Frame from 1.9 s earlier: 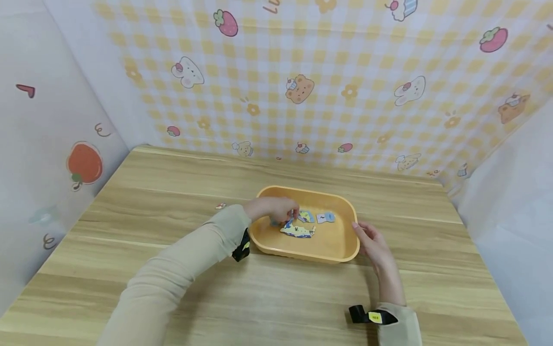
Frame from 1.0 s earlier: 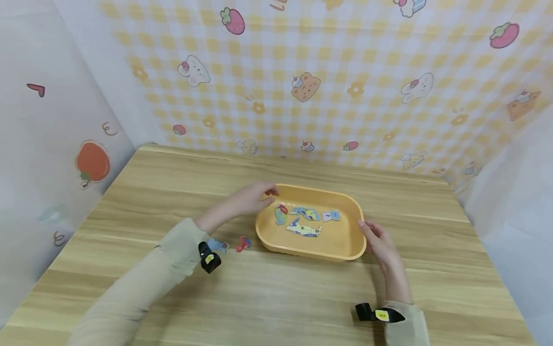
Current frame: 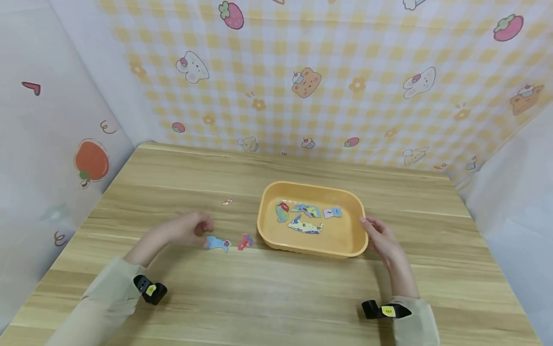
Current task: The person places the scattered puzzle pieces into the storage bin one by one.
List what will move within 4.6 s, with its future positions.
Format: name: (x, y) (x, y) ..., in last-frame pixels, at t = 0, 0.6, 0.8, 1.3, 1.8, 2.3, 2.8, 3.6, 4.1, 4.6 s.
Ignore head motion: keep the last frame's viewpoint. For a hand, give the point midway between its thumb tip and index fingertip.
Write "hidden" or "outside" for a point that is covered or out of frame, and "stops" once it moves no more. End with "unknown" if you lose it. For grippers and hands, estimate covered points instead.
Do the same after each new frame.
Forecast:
blue dolphin puzzle piece: (218, 243) (219, 243) (218, 242) (216, 238) (224, 228) (231, 220) (241, 214) (252, 212) (256, 211) (258, 210)
left hand: (206, 240) (207, 244) (205, 243) (201, 238) (209, 231) (215, 224) (225, 218) (237, 214) (240, 212) (243, 210)

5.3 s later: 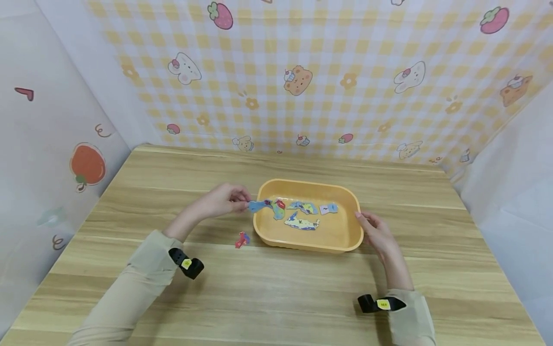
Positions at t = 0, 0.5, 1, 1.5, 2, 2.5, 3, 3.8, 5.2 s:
blue dolphin puzzle piece: (259, 206) (269, 201) (281, 201) (300, 201) (317, 206) (325, 214) (331, 224) stops
left hand: (245, 206) (254, 203) (268, 201) (288, 198) (307, 201) (320, 208) (327, 215) (336, 215) (245, 191)

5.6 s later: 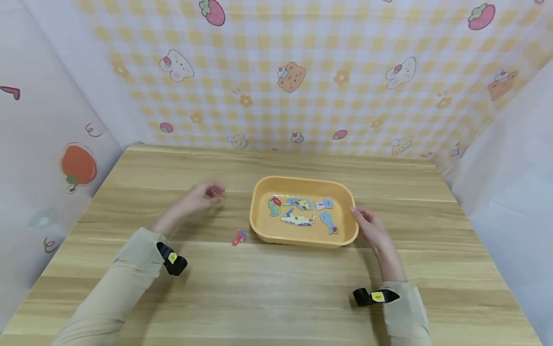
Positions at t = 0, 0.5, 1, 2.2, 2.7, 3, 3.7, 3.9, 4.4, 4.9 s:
small orange and white puzzle piece: hidden (219, 200) (220, 200) (235, 194) (247, 188) (254, 188) (275, 198) (279, 213) (277, 228) (276, 227)
left hand: (218, 196) (214, 202) (215, 203) (231, 197) (242, 192) (250, 190) (271, 199) (274, 212) (273, 226) (268, 204)

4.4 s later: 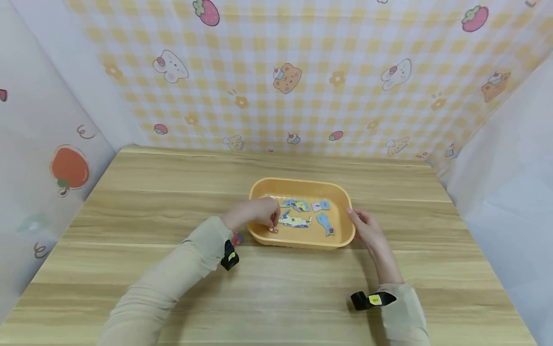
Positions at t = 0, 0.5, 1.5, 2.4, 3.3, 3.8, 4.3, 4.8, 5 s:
red and purple puzzle piece: (238, 239) (238, 239) (237, 239) (238, 236) (240, 236) (238, 235) (230, 218) (240, 205) (248, 202)
left hand: (269, 228) (265, 206) (230, 239) (233, 232) (233, 236) (232, 235) (224, 220) (233, 206) (243, 203)

